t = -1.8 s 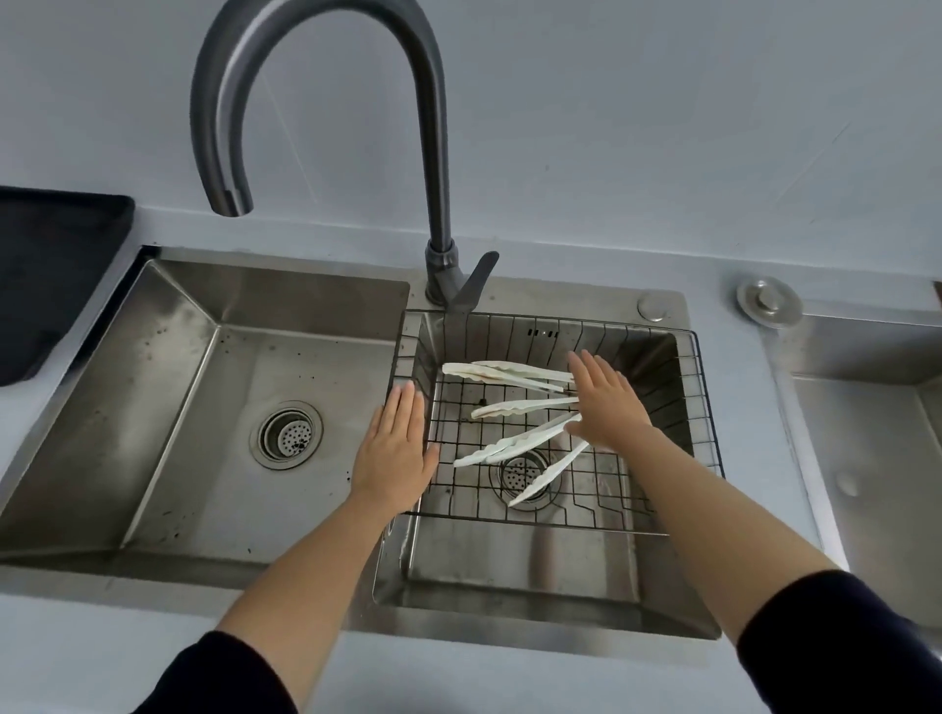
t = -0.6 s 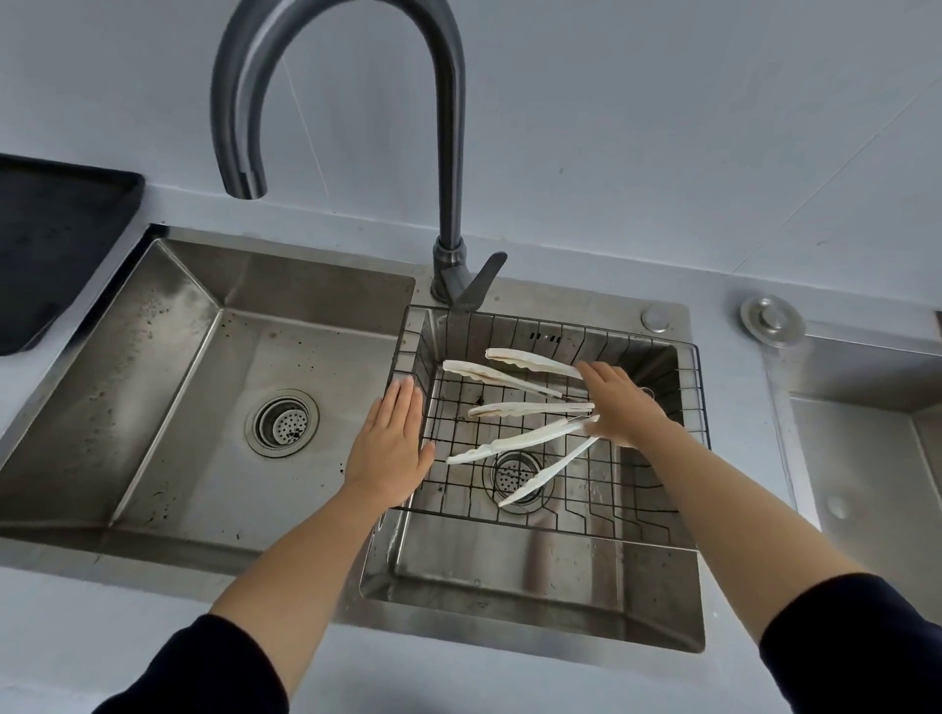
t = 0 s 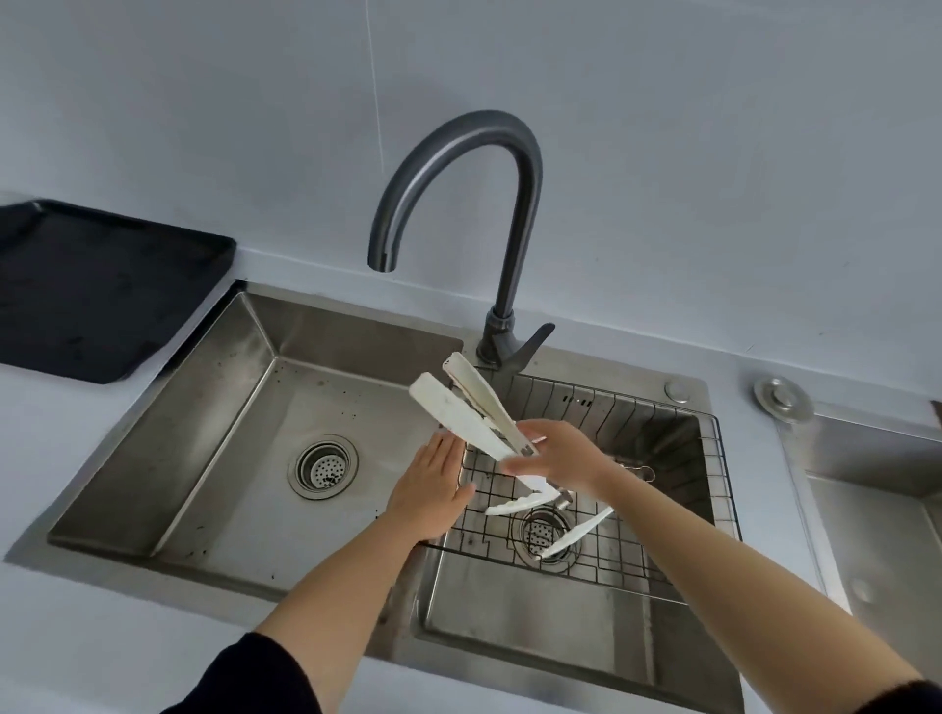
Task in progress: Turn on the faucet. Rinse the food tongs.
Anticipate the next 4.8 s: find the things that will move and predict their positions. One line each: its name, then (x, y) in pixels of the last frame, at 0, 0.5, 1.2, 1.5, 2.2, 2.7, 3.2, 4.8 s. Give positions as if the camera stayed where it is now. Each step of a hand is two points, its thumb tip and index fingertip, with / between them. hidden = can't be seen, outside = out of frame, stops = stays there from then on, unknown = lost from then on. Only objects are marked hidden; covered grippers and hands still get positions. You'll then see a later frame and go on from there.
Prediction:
white food tongs: (486, 423) (347, 405) (359, 391) (366, 394) (376, 401) (378, 400) (388, 398) (369, 424)
dark metal faucet lever: (533, 345) (533, 345) (533, 345) (526, 350) (520, 352) (515, 353) (515, 340) (515, 340)
left hand: (472, 474)/(458, 425) (352, 398)/(369, 417) (378, 389)/(382, 402) (385, 394)/(388, 405) (393, 396)/(396, 411) (398, 395)/(399, 410) (406, 390)/(407, 405) (391, 420)/(395, 422)
right hand: (496, 466)/(499, 438) (335, 419)/(346, 442) (520, 312)/(530, 340) (534, 324)/(519, 339) unknown

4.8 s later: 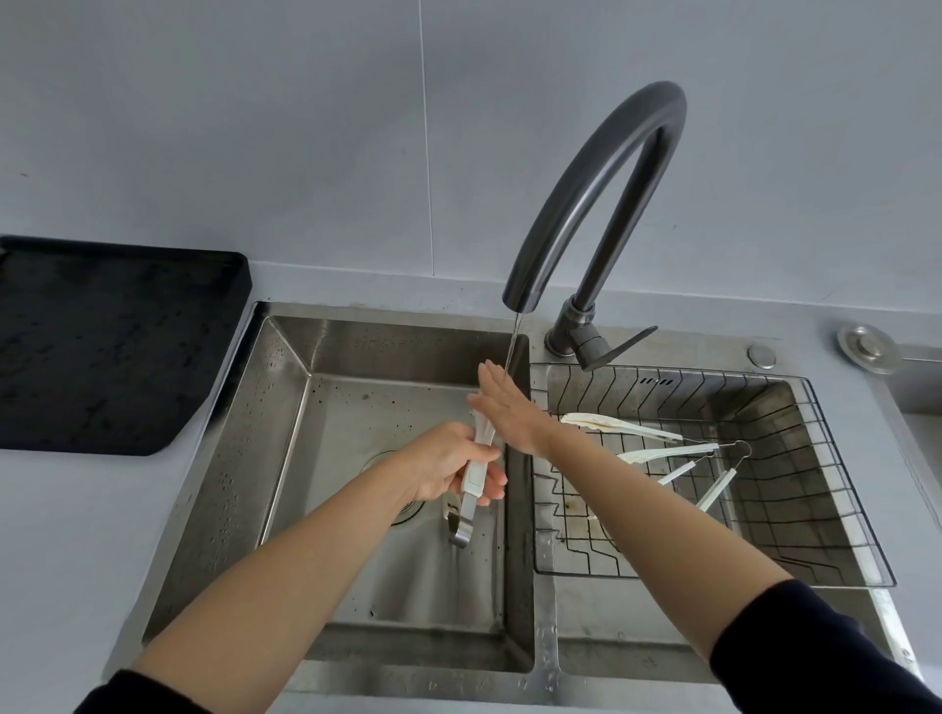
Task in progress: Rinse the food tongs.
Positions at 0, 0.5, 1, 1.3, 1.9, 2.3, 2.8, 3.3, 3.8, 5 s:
white food tongs: (477, 462) (489, 450) (486, 449) (484, 455) (443, 449) (444, 439) (458, 413) (484, 407) (498, 432) (481, 465)
left hand: (496, 451)/(502, 453) (505, 437)/(513, 438) (504, 444)/(504, 445) (503, 442)/(504, 444) (474, 446)/(480, 449) (442, 397)/(435, 387) (464, 405)/(466, 405) (500, 406)/(504, 407) (515, 433)/(521, 431) (494, 461)/(496, 461)
right hand: (473, 399)/(483, 370) (473, 384)/(475, 356) (473, 364)/(480, 369) (467, 405)/(484, 381) (465, 385)/(485, 353) (479, 385)/(472, 367) (489, 387)/(483, 387) (514, 387)/(500, 389) (500, 423)/(480, 409) (472, 392)/(476, 369)

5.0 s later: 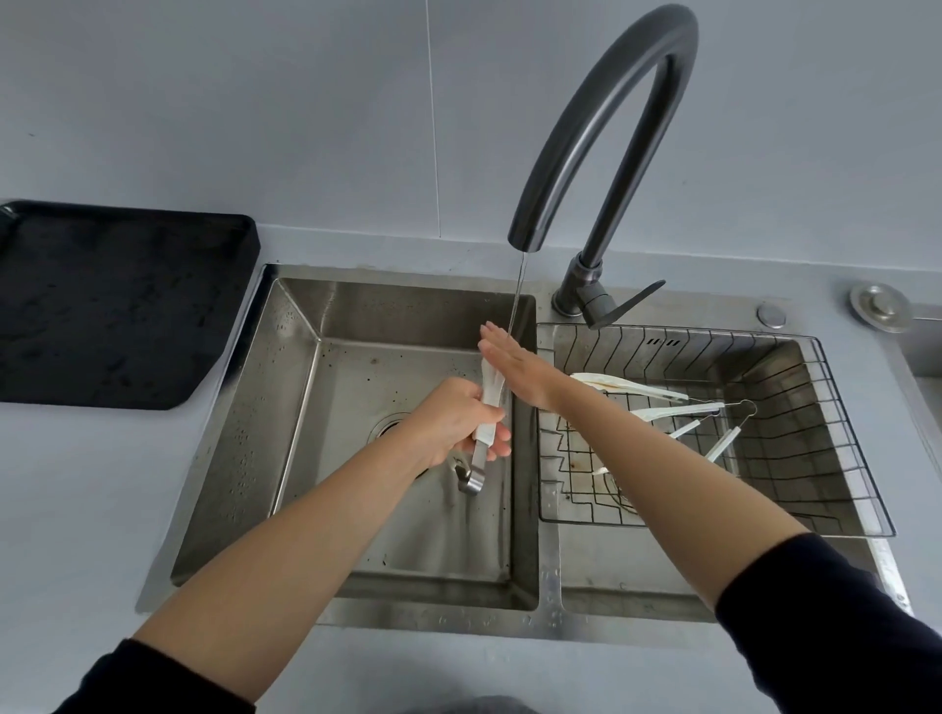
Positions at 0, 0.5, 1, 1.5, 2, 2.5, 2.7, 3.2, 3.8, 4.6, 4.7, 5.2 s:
white food tongs: (487, 417) (483, 413) (461, 410) (442, 379) (438, 365) (449, 342) (457, 339) (426, 336) (422, 344) (474, 406) (473, 404) (451, 369)
left hand: (500, 413)/(502, 413) (499, 405)/(503, 405) (466, 417)/(470, 422) (437, 385)/(408, 353) (426, 402)/(441, 383) (427, 378)/(450, 362) (436, 374)/(454, 368) (384, 361)/(404, 354) (382, 368)/(403, 362) (444, 417)/(451, 431) (449, 417)/(455, 428) (431, 384)/(449, 368)
right hand: (479, 347)/(482, 327) (468, 355)/(483, 321) (482, 300)/(494, 310) (503, 339)/(498, 343) (493, 344)/(490, 333) (477, 341)/(510, 334) (475, 346)/(526, 333) (495, 340)/(472, 333) (490, 350)/(478, 349) (470, 329)/(465, 299) (477, 335)/(473, 334) (500, 338)/(509, 348)

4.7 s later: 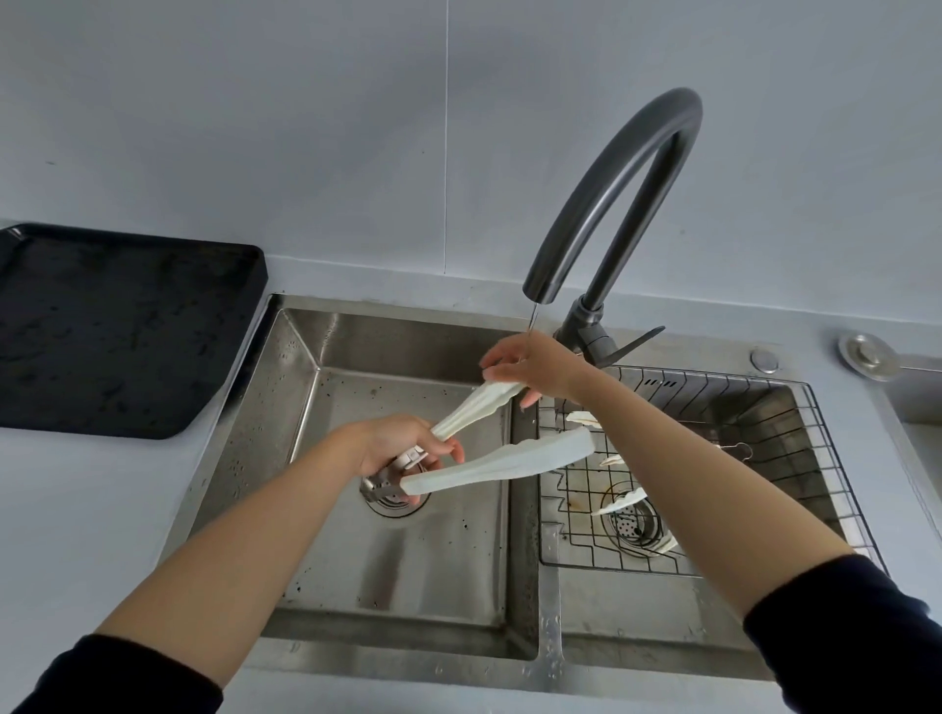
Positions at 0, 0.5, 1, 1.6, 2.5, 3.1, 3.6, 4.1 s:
white food tongs: (477, 443) (457, 407) (442, 374) (435, 370) (434, 421) (448, 414) (431, 416) (424, 400)
left hand: (452, 455)/(458, 466) (441, 425)/(453, 405) (394, 401)/(424, 392) (386, 394)/(412, 386) (422, 415)/(418, 433) (446, 456)/(441, 429) (420, 468)/(405, 398) (409, 453)/(383, 365)
right hand: (482, 374)/(477, 372) (504, 377)/(512, 387) (466, 385)/(503, 395) (480, 381)/(488, 376) (483, 361)/(488, 373) (502, 366)/(503, 353) (512, 378)/(501, 369) (498, 356)/(489, 373)

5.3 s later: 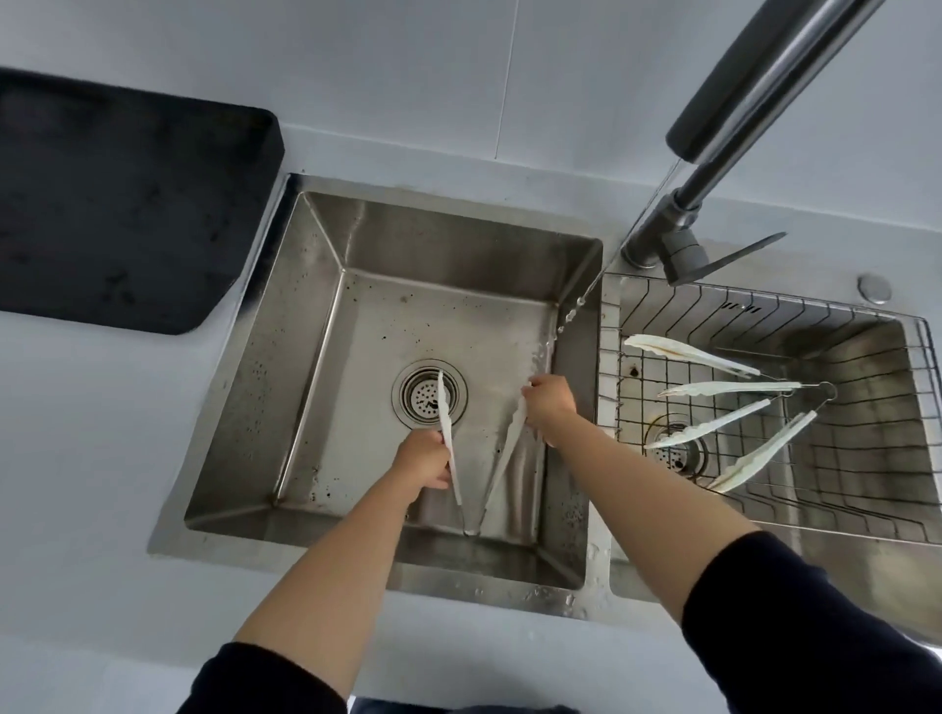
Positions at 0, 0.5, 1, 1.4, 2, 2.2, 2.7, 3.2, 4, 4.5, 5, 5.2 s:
white food tongs: (475, 453) (483, 454) (500, 460) stops
white food tongs: (751, 420) (751, 420) (751, 420) (751, 420) (752, 422) (763, 423) (816, 429) (571, 393) (572, 340) (577, 366) (555, 370) (578, 378)
left hand: (446, 454)/(456, 450) (462, 464)/(464, 441) (505, 397)/(491, 369) (663, 404)/(646, 341) (638, 411)/(634, 354) (637, 411)/(634, 355) (639, 417)/(632, 374) (583, 396)/(572, 410) (602, 332)/(606, 340) (598, 366)/(606, 349) (579, 361)/(589, 336) (595, 392)/(591, 378)
right hand: (526, 391)/(516, 391) (534, 365)/(515, 394) (564, 334)/(550, 360) (794, 403)/(789, 370) (799, 449)/(775, 434) (817, 443)/(790, 428) (814, 453)/(796, 445) (551, 369)/(555, 382) (573, 320)/(549, 308) (557, 304)/(545, 287) (533, 313)/(539, 277) (552, 285)/(557, 274)

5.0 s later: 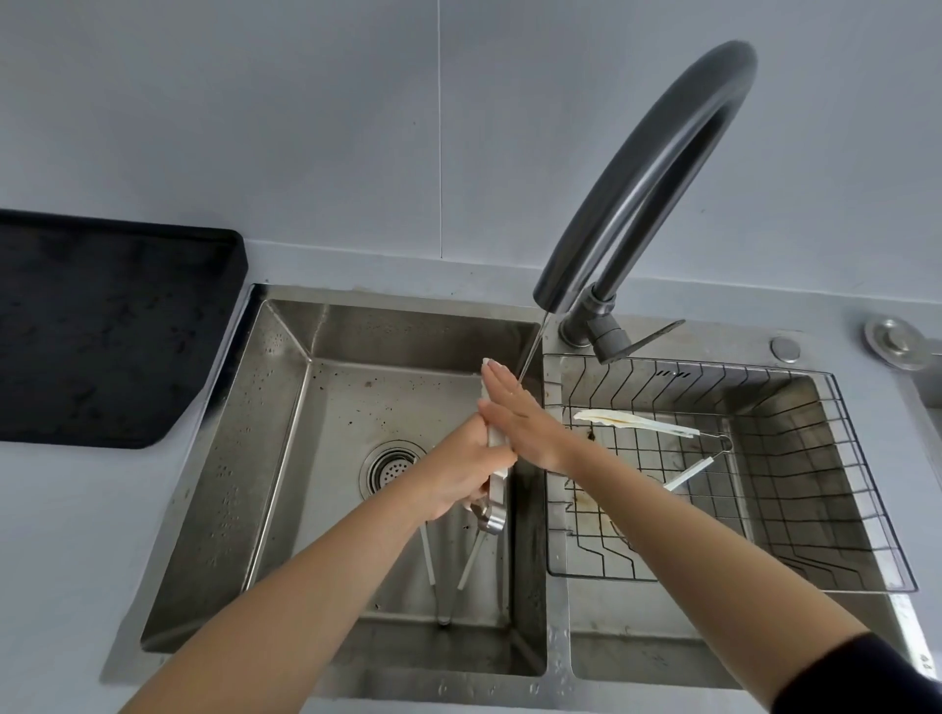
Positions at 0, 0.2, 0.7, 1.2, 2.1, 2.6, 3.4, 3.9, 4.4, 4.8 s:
white food tongs: (495, 459) (516, 465) (463, 438) (467, 428) (501, 413) (506, 431) (493, 475) (487, 466) (474, 446) (447, 415)
left hand: (517, 447)/(526, 423) (534, 476)/(532, 461) (488, 460)/(487, 427) (443, 403)/(428, 380) (515, 397)/(516, 410) (523, 422)/(526, 427) (507, 470)/(504, 483) (510, 441)/(505, 446) (493, 455)/(489, 464) (463, 446)/(459, 414)
right hand: (476, 403)/(482, 366) (492, 374)/(500, 360) (473, 356)/(488, 345) (513, 361)/(511, 359) (535, 386)/(522, 368) (503, 428)/(487, 413) (488, 384)/(499, 367) (475, 387)/(497, 354) (515, 333)/(492, 364) (482, 377)/(487, 378)

